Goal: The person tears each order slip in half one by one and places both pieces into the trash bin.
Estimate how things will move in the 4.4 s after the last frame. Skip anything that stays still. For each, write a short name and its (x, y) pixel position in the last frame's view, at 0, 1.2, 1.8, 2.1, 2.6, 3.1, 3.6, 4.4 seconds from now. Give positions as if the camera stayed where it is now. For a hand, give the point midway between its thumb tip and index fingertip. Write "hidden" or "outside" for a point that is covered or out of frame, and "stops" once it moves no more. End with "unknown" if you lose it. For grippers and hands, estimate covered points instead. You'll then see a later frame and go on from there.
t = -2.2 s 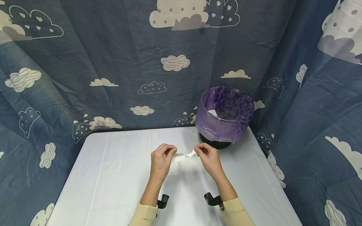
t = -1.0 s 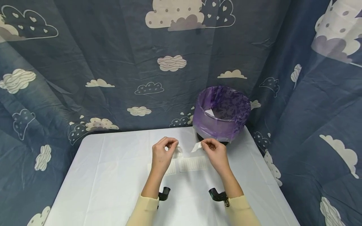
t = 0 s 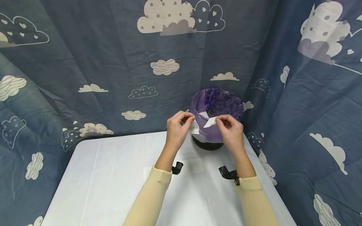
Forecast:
torn half of white order slip: (194, 127) (212, 115) hidden hidden hidden hidden hidden hidden
torn half of white order slip: (210, 122) (223, 118) (216, 120) hidden hidden hidden hidden hidden
left hand: (199, 117) (215, 109) (216, 110) (213, 112) (203, 121) (186, 130) (174, 138) (163, 154)
right hand: (221, 119) (234, 114) (233, 113) (232, 114) (223, 119) (212, 127) (200, 137) (184, 151)

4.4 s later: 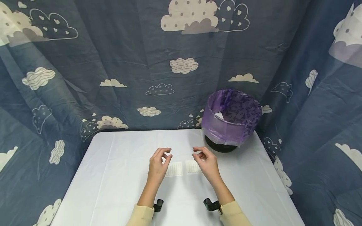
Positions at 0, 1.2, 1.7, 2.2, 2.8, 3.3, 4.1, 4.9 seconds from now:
left hand: (177, 152) (173, 163) (173, 165) stops
right hand: (198, 151) (185, 161) (181, 163) (179, 163) (178, 163) stops

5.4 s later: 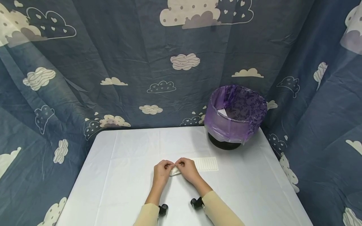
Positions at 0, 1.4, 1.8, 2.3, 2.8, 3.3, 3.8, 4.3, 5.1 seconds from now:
white order slip: (175, 170) (188, 164) (193, 166) (196, 165) stops
left hand: (179, 164) (193, 157) (198, 158) (201, 158) (202, 157) (202, 157) stops
right hand: (181, 164) (194, 158) (199, 159) (202, 159) (203, 158) (203, 158) (203, 157) stops

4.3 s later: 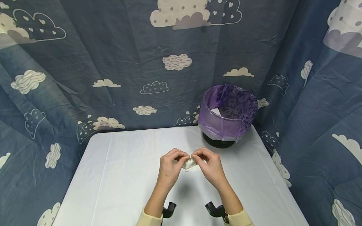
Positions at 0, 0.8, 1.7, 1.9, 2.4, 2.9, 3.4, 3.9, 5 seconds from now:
white order slip: (190, 163) (190, 162) (196, 151) (198, 149) (200, 151) (202, 150) (207, 145) (217, 137) (230, 116)
torn half of white order slip: hidden hidden (183, 157) (183, 156) (178, 157) (181, 154) (190, 145) (203, 134) (219, 113)
left hand: (195, 155) (193, 154) (190, 152) (189, 151) (184, 150) (185, 148) (193, 140) (208, 131) (223, 107)
right hand: (197, 156) (198, 154) (204, 151) (205, 150) (209, 149) (212, 147) (218, 145) (228, 138) (240, 117)

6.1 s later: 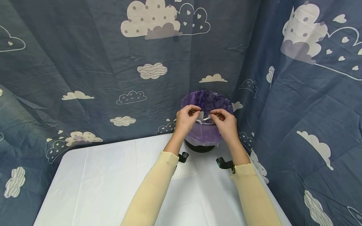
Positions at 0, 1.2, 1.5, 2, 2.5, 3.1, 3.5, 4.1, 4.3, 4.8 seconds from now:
left hand: (205, 110) (191, 128) (188, 133) (184, 143) (184, 152) (184, 160) (185, 162) (186, 165) stops
right hand: (216, 114) (205, 126) (200, 132) (193, 144) (190, 153) (189, 159) (189, 161) stops

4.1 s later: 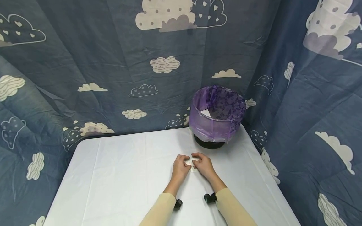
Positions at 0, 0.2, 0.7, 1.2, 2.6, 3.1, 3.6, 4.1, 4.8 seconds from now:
white order slip: (191, 165) (191, 165) (191, 165) (191, 165) (191, 167) (192, 159) (192, 152) (193, 149) (193, 147)
left hand: (195, 161) (195, 161) (195, 161) (194, 162) (195, 161) (196, 152) (196, 144) (196, 142) (197, 139)
right hand: (198, 158) (197, 159) (196, 159) (196, 159) (196, 161) (197, 153) (198, 145) (198, 143) (199, 141)

